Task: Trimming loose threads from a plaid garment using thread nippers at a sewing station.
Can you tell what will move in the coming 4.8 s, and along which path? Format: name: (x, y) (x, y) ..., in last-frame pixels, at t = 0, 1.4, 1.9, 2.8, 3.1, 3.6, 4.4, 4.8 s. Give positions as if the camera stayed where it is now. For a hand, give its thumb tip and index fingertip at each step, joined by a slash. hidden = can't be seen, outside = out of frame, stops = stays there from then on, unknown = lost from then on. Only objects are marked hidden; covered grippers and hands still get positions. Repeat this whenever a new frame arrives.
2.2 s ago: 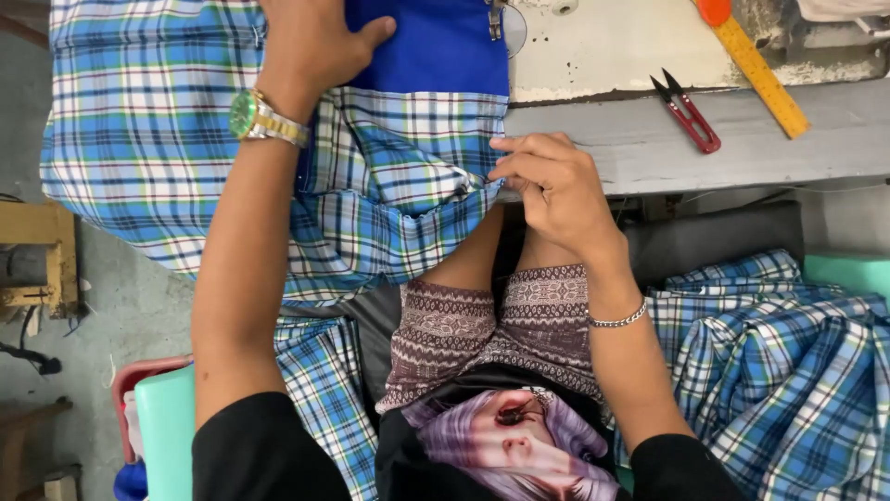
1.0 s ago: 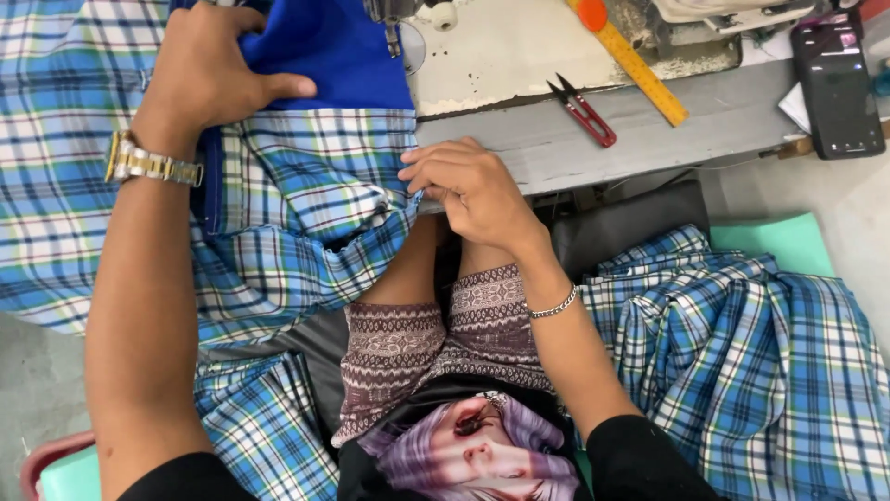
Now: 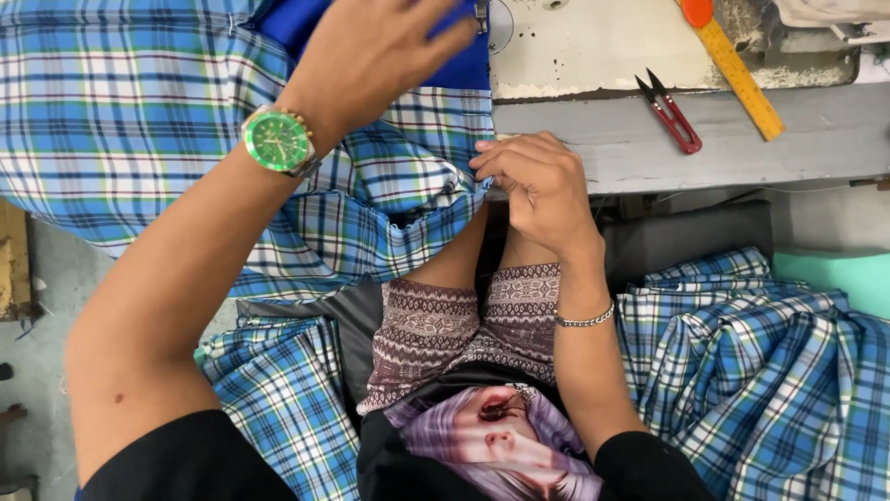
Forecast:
blue plaid garment with solid blue panel: (243, 111) (252, 149) stops
left hand: (422, 27)/(463, 20) (443, 105)/(460, 112) (464, 101)/(457, 118) (455, 101)/(469, 114) (475, 104)/(477, 112) (472, 116)/(491, 103) (456, 112)/(494, 110) (469, 120)/(491, 118)

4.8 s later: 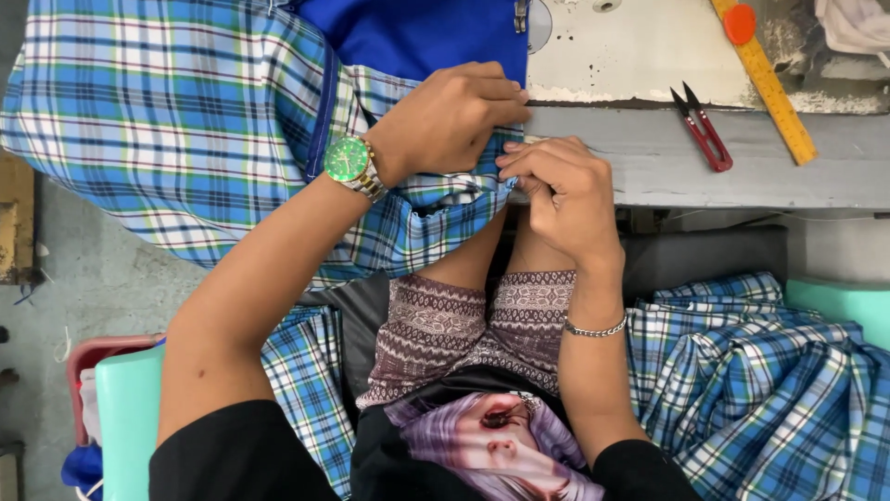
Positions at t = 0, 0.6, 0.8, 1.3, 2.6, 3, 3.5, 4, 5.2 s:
blue plaid garment with solid blue panel: (278, 125) (276, 128) (280, 118) (279, 79) (288, 68) (286, 75) (284, 80) (284, 80) (279, 88)
left hand: (499, 119)/(522, 120) (489, 101)/(523, 114) (491, 92)/(521, 106) (501, 57)/(525, 62) (506, 36)/(493, 52) (522, 52)/(498, 67) (524, 51)/(499, 56) (522, 39)/(496, 62) (518, 49)/(499, 53)
right hand: (531, 177)/(503, 179) (529, 164)/(502, 165) (527, 151)/(504, 155) (536, 128)/(513, 132) (526, 123)/(512, 127) (557, 135)/(527, 133) (546, 132)/(526, 139) (538, 127)/(523, 135) (533, 100)/(524, 32)

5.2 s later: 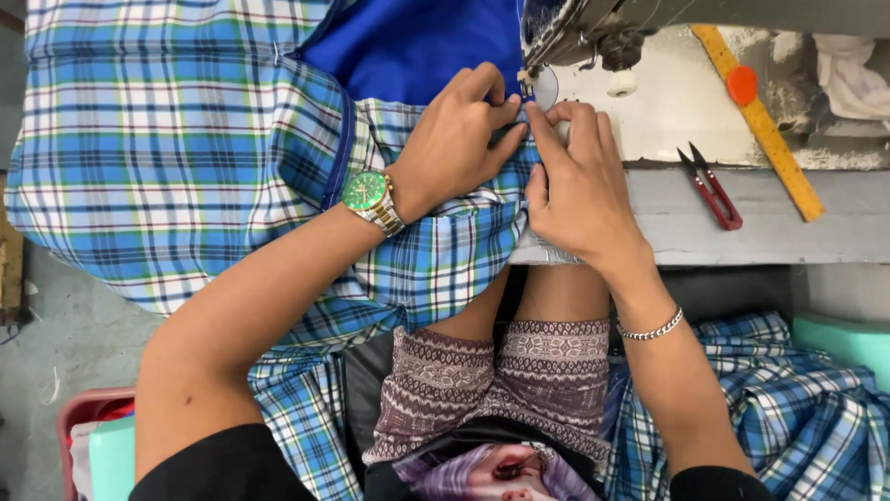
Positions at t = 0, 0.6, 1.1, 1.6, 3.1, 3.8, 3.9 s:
blue plaid garment with solid blue panel: (285, 160) (286, 167) (289, 168) (290, 166) (267, 165) (277, 155) (276, 155)
left hand: (524, 118)/(504, 119) (523, 121)/(511, 113) (523, 116)/(506, 109) (523, 107)/(507, 98) (464, 76)/(494, 60) (529, 127)/(517, 48) (530, 126)/(517, 48)
right hand: (541, 167)/(530, 104) (546, 175)/(533, 106) (545, 174)/(535, 100) (545, 165)/(539, 98) (529, 167)/(521, 169) stops

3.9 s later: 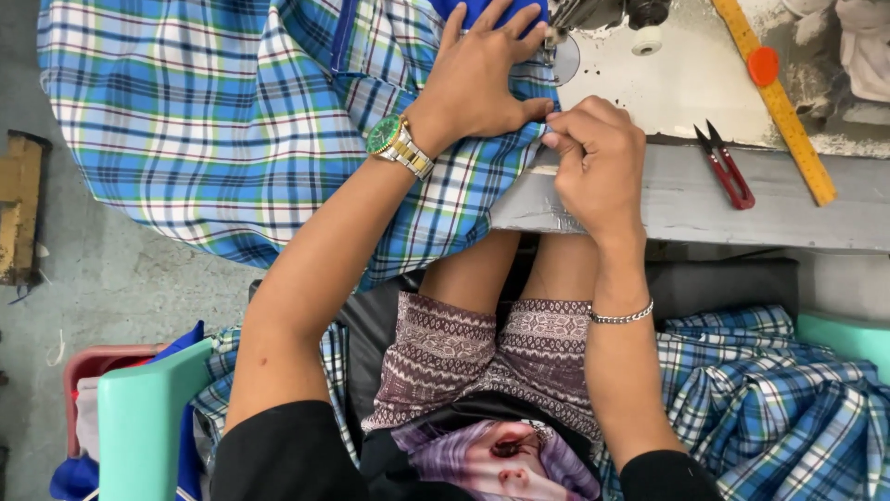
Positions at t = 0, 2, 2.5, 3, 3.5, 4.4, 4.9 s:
blue plaid garment with solid blue panel: (302, 114) (308, 121) (322, 60) (322, 65) (269, 117) (237, 136) (243, 131)
red thread nippers: (726, 170) (726, 170) (726, 170) (726, 170) (759, 149) (481, 157) (449, 144)
left hand: (552, 102)/(544, 23) (559, 96)/(551, 36) (555, 88)/(530, 53) (540, 93)/(551, 24) (432, 150)/(432, 66) (440, 122)/(400, 128) (439, 112)/(420, 124)

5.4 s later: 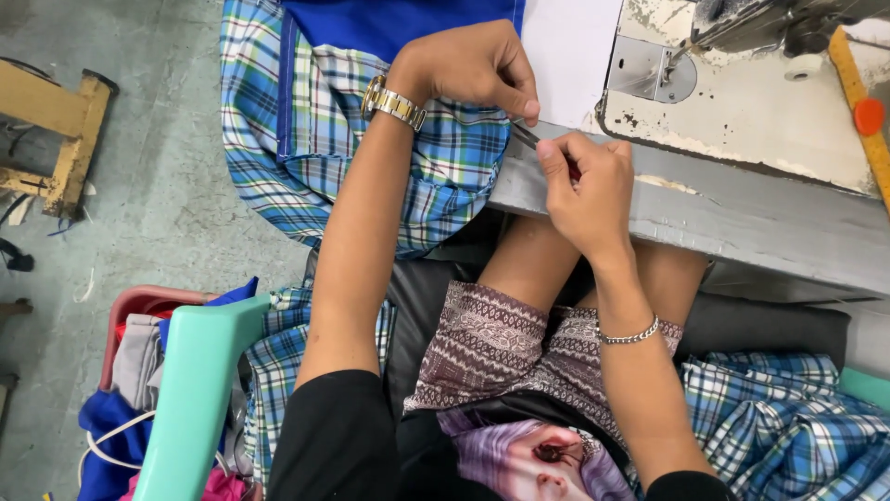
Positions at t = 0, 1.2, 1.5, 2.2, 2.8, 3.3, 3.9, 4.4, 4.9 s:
red thread nippers: (545, 149) (543, 149) (544, 148) (539, 153) (538, 154) (544, 153) (517, 157) (539, 154) (545, 136)
left hand: (543, 117)/(531, 122) (540, 116)/(535, 120) (542, 115)/(534, 119) (544, 124)/(523, 128) (540, 124)/(522, 128) (529, 103)/(504, 121) (534, 95)/(509, 112) (495, 99)/(528, 102) (512, 114)/(513, 112)
right hand: (541, 144)/(544, 170) (541, 143)/(546, 169) (536, 142)/(543, 167) (527, 151)/(541, 168) (530, 150)/(543, 172) (529, 156)/(550, 157) (508, 150)/(523, 161) (526, 151)/(543, 161) (555, 136)/(559, 160)

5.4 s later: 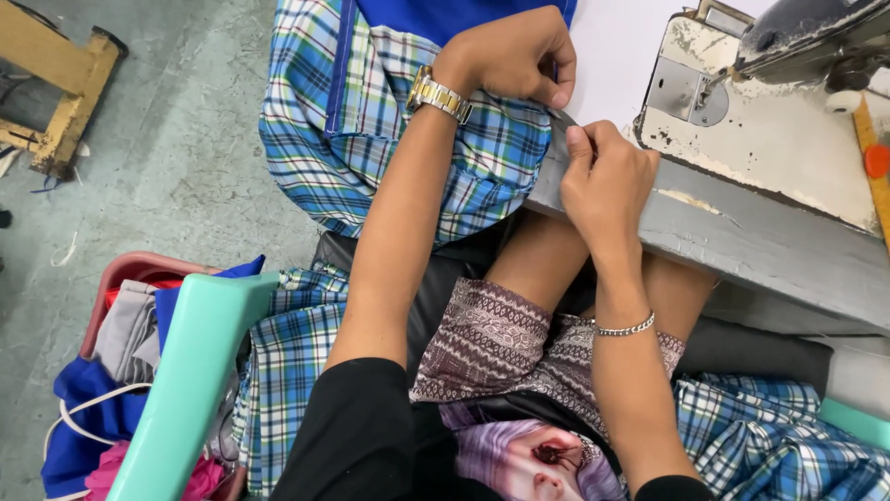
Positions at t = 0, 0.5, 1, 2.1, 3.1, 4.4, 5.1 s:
blue plaid garment with solid blue panel: (389, 97) (395, 93) (374, 60) (380, 42) (443, 71) (428, 78) (428, 75)
red thread nippers: (580, 136) (586, 137) (807, 341) hidden (671, 115) (626, 13) (630, 17)
left hand: (564, 105)/(558, 107) outside/(542, 21) outside outside outside/(621, 18) outside outside
right hand: (577, 129)/(580, 151) (572, 122)/(574, 147) (826, 358)/(771, 335) outside/(887, 380) (666, 97)/(628, 116) (616, 4)/(634, 44) (620, 5)/(638, 50)

